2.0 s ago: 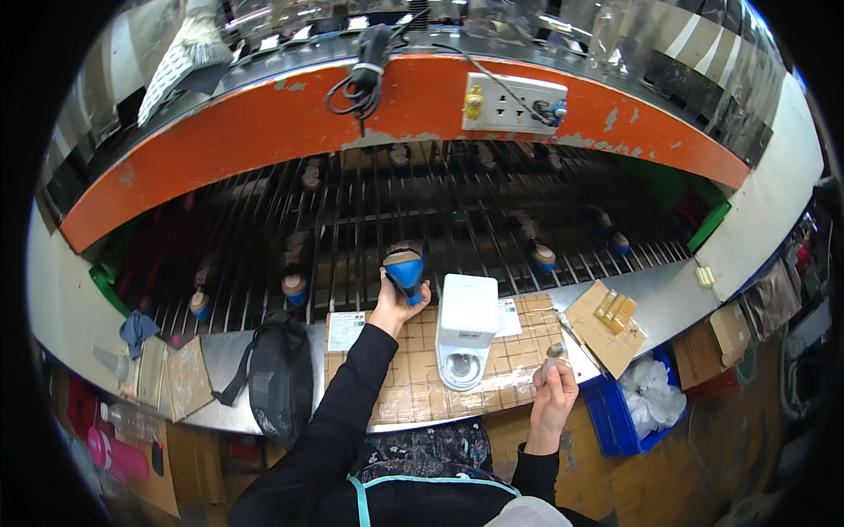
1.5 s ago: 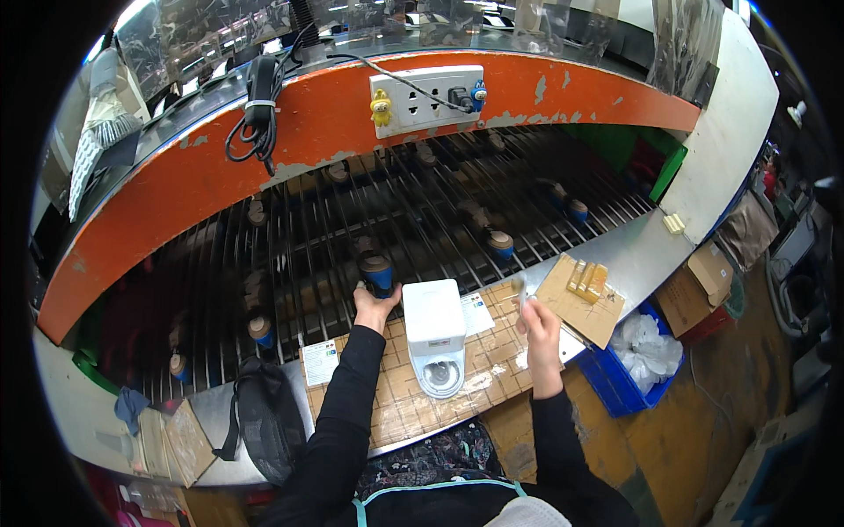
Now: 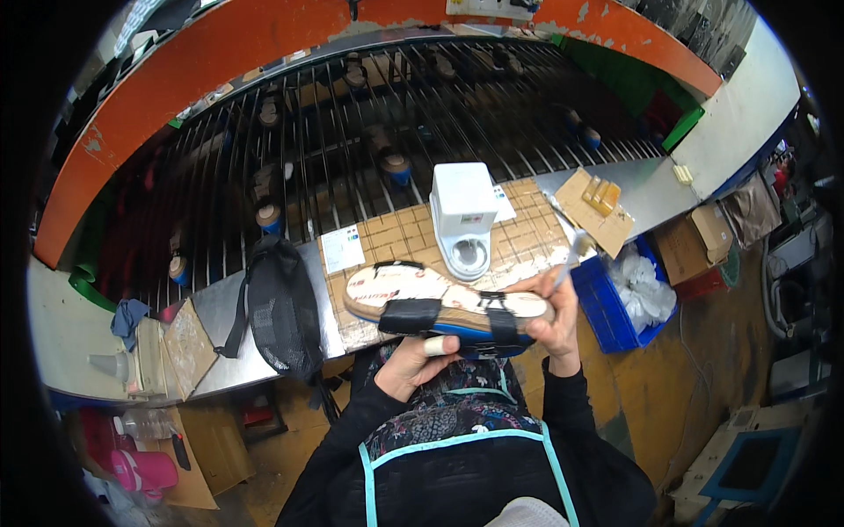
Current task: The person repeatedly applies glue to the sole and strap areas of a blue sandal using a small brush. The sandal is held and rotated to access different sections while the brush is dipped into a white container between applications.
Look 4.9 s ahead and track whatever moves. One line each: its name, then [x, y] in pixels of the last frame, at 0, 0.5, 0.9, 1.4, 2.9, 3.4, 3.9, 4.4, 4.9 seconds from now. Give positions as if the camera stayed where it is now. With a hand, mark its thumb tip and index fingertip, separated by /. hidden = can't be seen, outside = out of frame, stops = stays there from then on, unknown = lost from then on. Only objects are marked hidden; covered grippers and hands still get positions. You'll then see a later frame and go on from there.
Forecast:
small white glue brush: [567, 267] [489, 251] [482, 252] [495, 262] [408, 252] [413, 270] [422, 276] [408, 268] [410, 280]
black-strapped sandal on blue last: [446, 314] [286, 350] [266, 348] [348, 322] [377, 300] [376, 300] [379, 301] [373, 303] [365, 304]
left hand: [450, 339]/[459, 304] [339, 382]/[246, 307] [290, 342]/[232, 311] [293, 309]/[289, 263] [382, 298]/[372, 290] [378, 291]/[369, 281] [381, 290]/[369, 278] [377, 294]/[367, 282] [372, 290]/[355, 279]
right hand: [525, 324]/[545, 288] [505, 257]/[512, 257] [500, 253]/[507, 254] [507, 259]/[509, 274] [433, 259]/[439, 241] [439, 272]/[443, 254] [446, 280]/[450, 261] [439, 274]/[442, 258] [434, 278]/[435, 264]

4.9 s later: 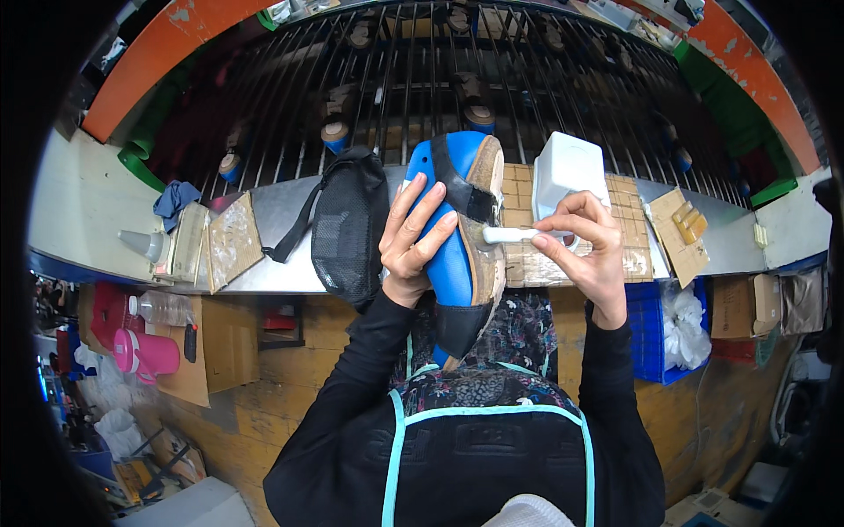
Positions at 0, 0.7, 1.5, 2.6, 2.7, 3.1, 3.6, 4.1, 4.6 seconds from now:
small white glue brush: [509, 235] [514, 265] [508, 271] [509, 260] [512, 262] [519, 248] [511, 235] [520, 233] [530, 196]
black-strapped sandal on blue last: [459, 244] [460, 232] [449, 215] [450, 202] [452, 202] [454, 204] [446, 205] [471, 206] [493, 201]
left hand: [466, 232]/[457, 215] [461, 211]/[445, 193] [455, 201]/[430, 169] [448, 184]/[432, 150] [447, 181]/[433, 146] [444, 190]/[433, 151] [433, 196]/[424, 157] [454, 200]/[447, 162] [481, 249]/[474, 195]
right hand: [535, 241]/[539, 227] [529, 274]/[538, 257] [523, 284]/[524, 272] [525, 270]/[535, 253] [526, 271]/[537, 253] [532, 257]/[538, 245] [529, 251]/[537, 240] [528, 243]/[537, 229] [543, 205]/[550, 190]

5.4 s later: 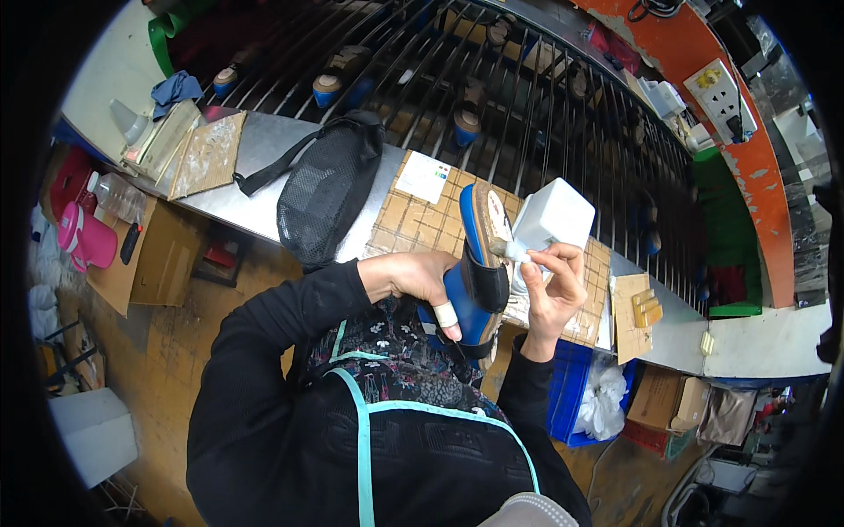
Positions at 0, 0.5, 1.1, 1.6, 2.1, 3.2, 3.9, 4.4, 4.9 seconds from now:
small white glue brush: [516, 252] [514, 242] [537, 278] [538, 295] [505, 262] [487, 242] [498, 238] [489, 258] [479, 262]
black-strapped sandal on blue last: [480, 270] [474, 290] [407, 250] [401, 235] [462, 255] [447, 265] [452, 265] [453, 258] [443, 249]
left hand: [448, 338]/[475, 304] [443, 353]/[475, 328] [333, 200]/[422, 207] [355, 182]/[427, 212] [448, 232]/[464, 241] [438, 261]/[447, 256] [444, 251]/[455, 256] [448, 224]/[468, 241] [425, 207]/[457, 226]
right hand: [518, 263]/[530, 252] [523, 252]/[531, 239] [549, 293]/[554, 295] [549, 299]/[544, 305] [516, 283]/[529, 270] [504, 261]/[516, 250] [515, 259]/[529, 247] [512, 275]/[527, 263] [492, 280]/[499, 272]

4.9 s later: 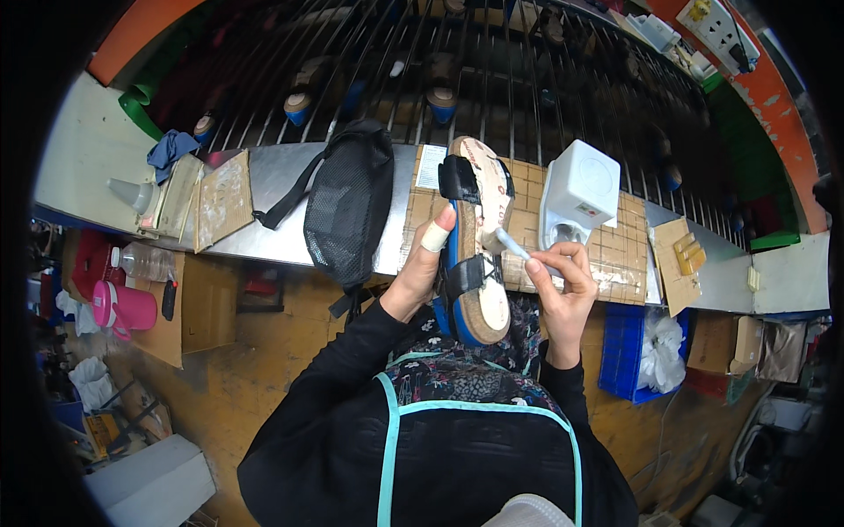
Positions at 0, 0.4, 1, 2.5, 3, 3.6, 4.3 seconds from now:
small white glue brush: [512, 245] [503, 232] [501, 247] [500, 291] [492, 273] [501, 287] [469, 297]
black-strapped sandal on blue last: [473, 240] [471, 247] [465, 237] [443, 227] [441, 228] [452, 229] [441, 305]
left hand: [445, 204]/[482, 212] [456, 225]/[474, 226] [452, 217]/[464, 219] [424, 200]/[439, 193] [434, 212]/[434, 193] [438, 182]/[459, 187] [445, 262]/[487, 288]
right hand: [528, 261]/[534, 252] [519, 256]/[530, 244] [518, 265]/[528, 250] [519, 301]/[525, 289] [510, 288]/[522, 273] [517, 293]/[526, 277] [491, 288]/[490, 269]

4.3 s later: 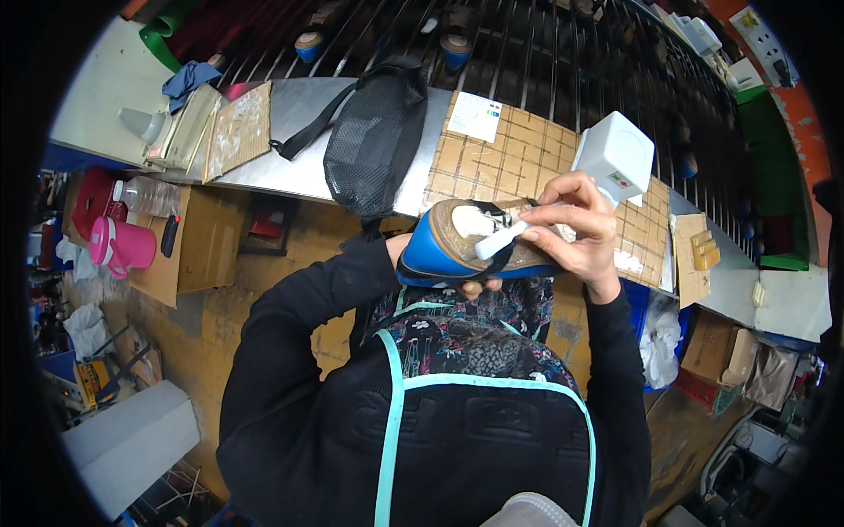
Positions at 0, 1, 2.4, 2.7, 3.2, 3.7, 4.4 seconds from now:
small white glue brush: [500, 240] [564, 127] [691, 127] [650, 89] [690, 142] [751, 175] [611, 247]
black-strapped sandal on blue last: [468, 245] [484, 179] [641, 90] [612, 81] [571, 81] stops
black-strapped sandal on blue last: [687, 162] [687, 162] [687, 162] [687, 162] [678, 140] [708, 168] [505, 241]
left hand: [476, 202]/[516, 236] [448, 152]/[496, 163] [514, 182]/[539, 190] [513, 184]/[539, 190] [513, 182]/[536, 191] [511, 184]/[534, 188] [486, 260]/[511, 227]
right hand: [524, 234]/[526, 213] [580, 157]/[592, 149] [667, 105]/[668, 113] [607, 94]/[619, 93] [666, 149]/[691, 151] [712, 164]/[731, 186] [603, 252]/[596, 260]

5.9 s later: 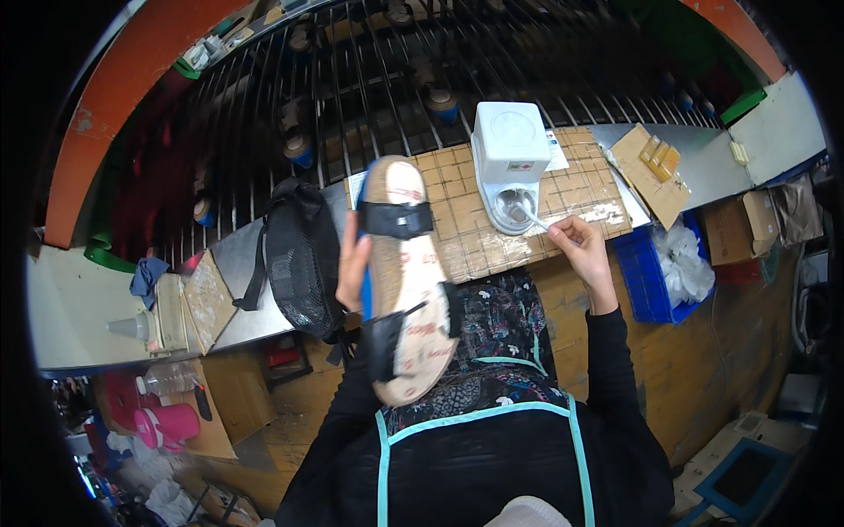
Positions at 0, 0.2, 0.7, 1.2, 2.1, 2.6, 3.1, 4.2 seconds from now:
small white glue brush: [533, 216] [516, 200] [451, 214] [451, 186] [454, 192] [456, 254] [434, 234] [441, 243]
black-strapped sandal on blue last: [406, 279] [430, 265] [384, 271] [374, 274] [367, 274] [334, 272] [351, 275] [351, 279]
left hand: [389, 249]/[356, 225] [427, 239]/[409, 222] [413, 242]/[402, 234] [409, 247]/[405, 241] [409, 238]/[392, 223] [377, 228]/[360, 225] [388, 242]/[379, 237] [379, 235]/[373, 227]
right hand: [550, 226]/[549, 231] [543, 219]/[549, 211] [475, 233]/[482, 219] [481, 202]/[485, 182] [488, 201]/[492, 182] [478, 264]/[477, 249] [466, 252]/[470, 233] [472, 248]/[474, 229]

